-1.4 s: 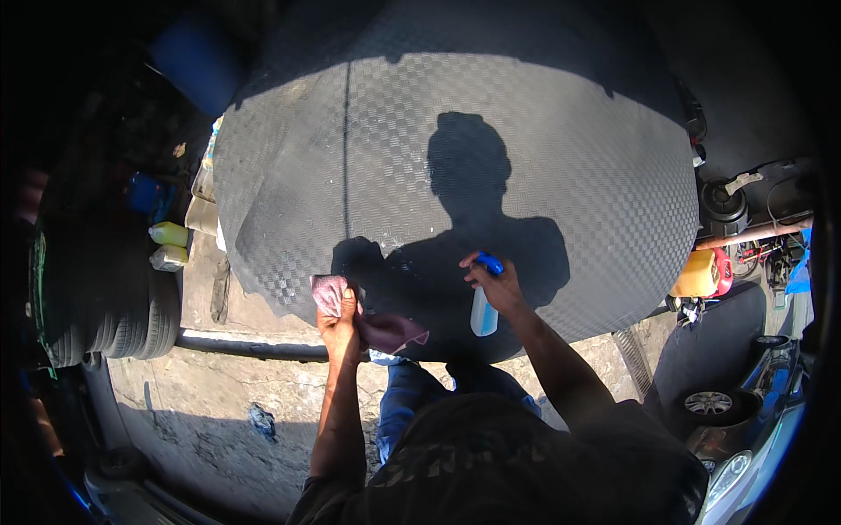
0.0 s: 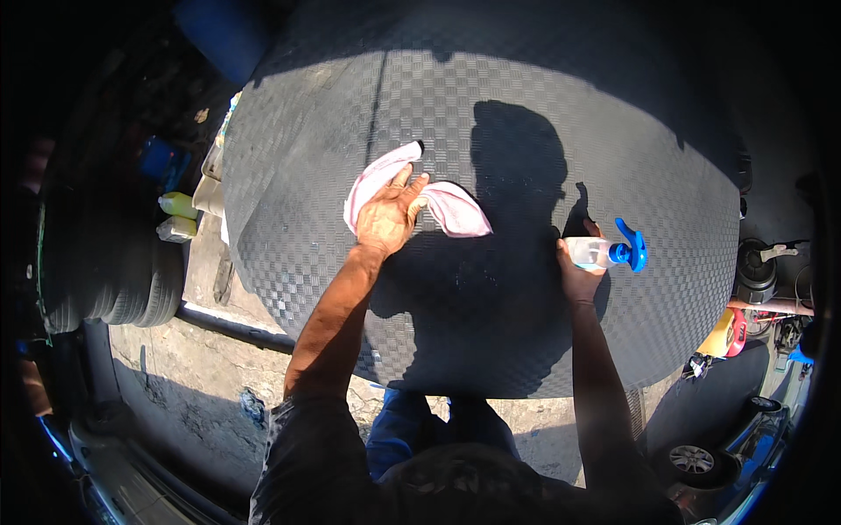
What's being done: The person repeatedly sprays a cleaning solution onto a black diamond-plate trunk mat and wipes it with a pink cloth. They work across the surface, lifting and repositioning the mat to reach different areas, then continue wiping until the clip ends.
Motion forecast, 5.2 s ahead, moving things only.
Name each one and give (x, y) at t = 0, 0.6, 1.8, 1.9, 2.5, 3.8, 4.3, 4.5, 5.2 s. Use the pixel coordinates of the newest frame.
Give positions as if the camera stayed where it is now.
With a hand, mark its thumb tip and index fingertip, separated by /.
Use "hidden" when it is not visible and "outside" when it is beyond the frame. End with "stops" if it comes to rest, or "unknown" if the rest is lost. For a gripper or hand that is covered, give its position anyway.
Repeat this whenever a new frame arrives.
pink cloth: (410, 194) (387, 195) (320, 166) (336, 172) (429, 322) (291, 229) (354, 113) (286, 239) (443, 256)
clear spray bottle with blue trigger: (601, 252) (594, 256) (608, 253) (605, 250) (599, 216) (661, 243) (661, 248) (663, 242) (615, 207)
left hand: (426, 203)/(423, 178) (430, 223)/(432, 193) (374, 158)/(351, 142) (400, 177)/(379, 155) (426, 301)/(392, 293) (317, 190)/(300, 180) (371, 105)/(364, 82) (306, 230)/(285, 222) (465, 269)/(428, 234)
right hand: (558, 244)/(588, 226) (553, 242)/(588, 223) (559, 241)/(593, 223) (558, 239)/(592, 221) (550, 224)/(579, 214) (601, 235)/(608, 242) (600, 240)/(606, 242) (604, 237)/(611, 241) (564, 216)/(589, 205)

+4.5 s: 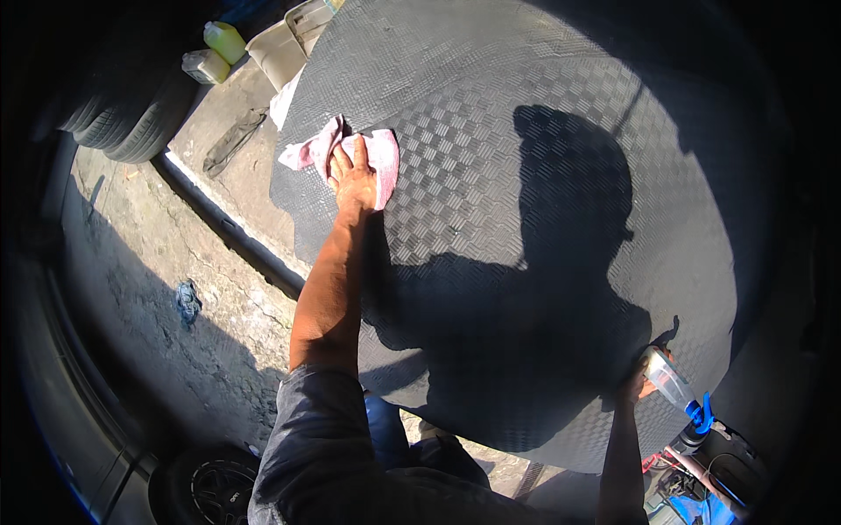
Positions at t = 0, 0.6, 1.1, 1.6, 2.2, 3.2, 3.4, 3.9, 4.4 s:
pink cloth: (348, 157) (562, 325) (420, 394) (454, 390) (382, 431) (399, 346) (406, 384) (404, 377) (427, 386)
clear spray bottle with blue trigger: (674, 388) (675, 351) (676, 338) (669, 362) (500, 443) (477, 427) (468, 423) (478, 439) (515, 457)
left hand: (381, 163)/(359, 136) (569, 346)/(567, 297) (444, 378)/(447, 369) (447, 394)/(448, 386) (387, 430)/(392, 427) (444, 360)/(438, 355) (426, 385)/(424, 379) (458, 395)/(446, 370) (481, 394)/(474, 379)
right hand: (640, 356)/(634, 355) (640, 332)/(657, 332) (641, 323)/(667, 324) (687, 346)/(706, 326) (467, 426)/(484, 421) (438, 405)/(454, 392) (427, 394)/(439, 383) (447, 410)/(463, 402) (501, 430)/(516, 422)

